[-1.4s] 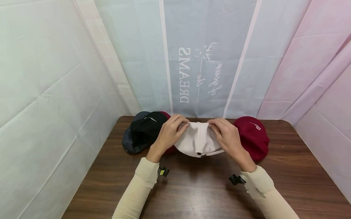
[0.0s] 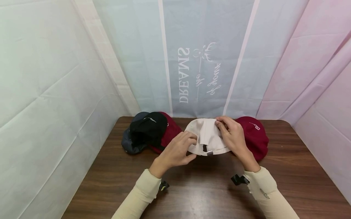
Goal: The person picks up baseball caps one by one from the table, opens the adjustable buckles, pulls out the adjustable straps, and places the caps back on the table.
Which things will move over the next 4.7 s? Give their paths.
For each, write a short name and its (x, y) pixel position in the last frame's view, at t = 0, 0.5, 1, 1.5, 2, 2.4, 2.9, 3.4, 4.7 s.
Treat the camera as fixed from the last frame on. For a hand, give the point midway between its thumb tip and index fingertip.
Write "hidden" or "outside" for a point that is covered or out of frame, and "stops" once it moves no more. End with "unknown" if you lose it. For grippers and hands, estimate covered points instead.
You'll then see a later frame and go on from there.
white Colorado baseball cap: (206, 137) (208, 133) (205, 127) (204, 126) (203, 133) (205, 152) (205, 152) (205, 153) (205, 162)
left hand: (199, 150) (198, 144) (198, 137) (197, 133) (196, 131) (197, 131) (202, 132) (215, 131) (209, 133)
right hand: (220, 122) (220, 122) (216, 135) (219, 135) (221, 134) (222, 133) (221, 132) (217, 132) (211, 136)

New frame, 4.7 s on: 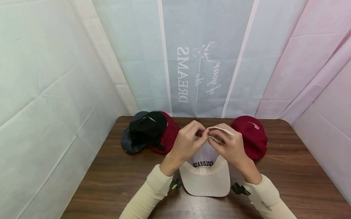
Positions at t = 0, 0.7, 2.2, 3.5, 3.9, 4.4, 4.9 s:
left hand: (208, 133) (208, 131) (201, 127) (209, 132) (204, 130) (202, 131) (197, 130)

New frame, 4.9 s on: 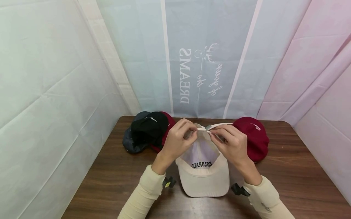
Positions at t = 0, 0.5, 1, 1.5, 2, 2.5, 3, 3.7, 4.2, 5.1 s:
white Colorado baseball cap: (202, 162) (203, 165) (202, 166) (202, 166) (202, 168) (202, 168) (203, 169) stops
left hand: (198, 132) (204, 134) (206, 134) (205, 135) (199, 132) (195, 132) (204, 133) (207, 134) (206, 133) (201, 131)

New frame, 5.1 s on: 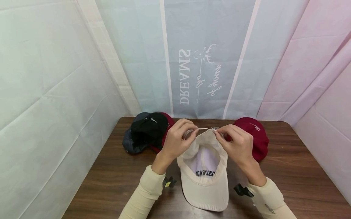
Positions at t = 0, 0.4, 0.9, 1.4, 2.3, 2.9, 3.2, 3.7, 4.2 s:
white Colorado baseball cap: (204, 170) (204, 169) (204, 168) (204, 168) (200, 168) (193, 157) (190, 151) (188, 148) (191, 136)
left hand: (200, 131) (204, 137) (207, 141) (205, 135) (199, 130) (188, 121) (184, 118) (182, 116) (183, 115)
right hand: (220, 132) (220, 131) (219, 131) (218, 131) (214, 135) (213, 142) (213, 146) (211, 149) (216, 139)

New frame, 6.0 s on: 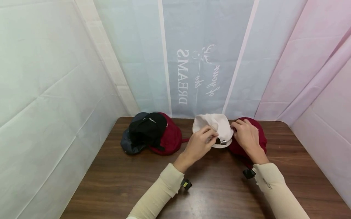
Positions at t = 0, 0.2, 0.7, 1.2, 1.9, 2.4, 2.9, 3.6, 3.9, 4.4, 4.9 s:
white Colorado baseball cap: (213, 130) (214, 132) (214, 137) (214, 138) (215, 139) (222, 140) stops
burgundy baseball cap: (248, 139) (250, 139) (253, 139) (253, 139) (253, 138) (259, 138) stops
left hand: (221, 138) (223, 140) (224, 149) (215, 143) (210, 136) (217, 137) (216, 137) (196, 132) (182, 130) (164, 130) (152, 132)
right hand: (237, 127) (239, 129) (238, 131) (232, 130) (233, 131) (241, 130) (240, 131) (217, 133) (206, 133) (191, 133) (179, 133)

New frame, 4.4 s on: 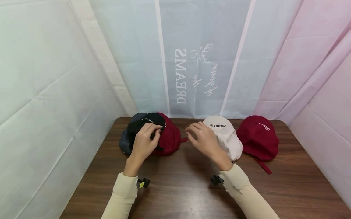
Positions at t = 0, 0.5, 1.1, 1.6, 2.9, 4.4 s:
black baseball cap: (145, 128) (145, 128) (145, 128) (145, 132) (143, 133) (153, 126)
left hand: (163, 130) (150, 132) (139, 133) (133, 133) (131, 131) (142, 118)
right hand: (189, 132) (178, 133) (163, 135) (154, 137) (154, 138) (171, 119)

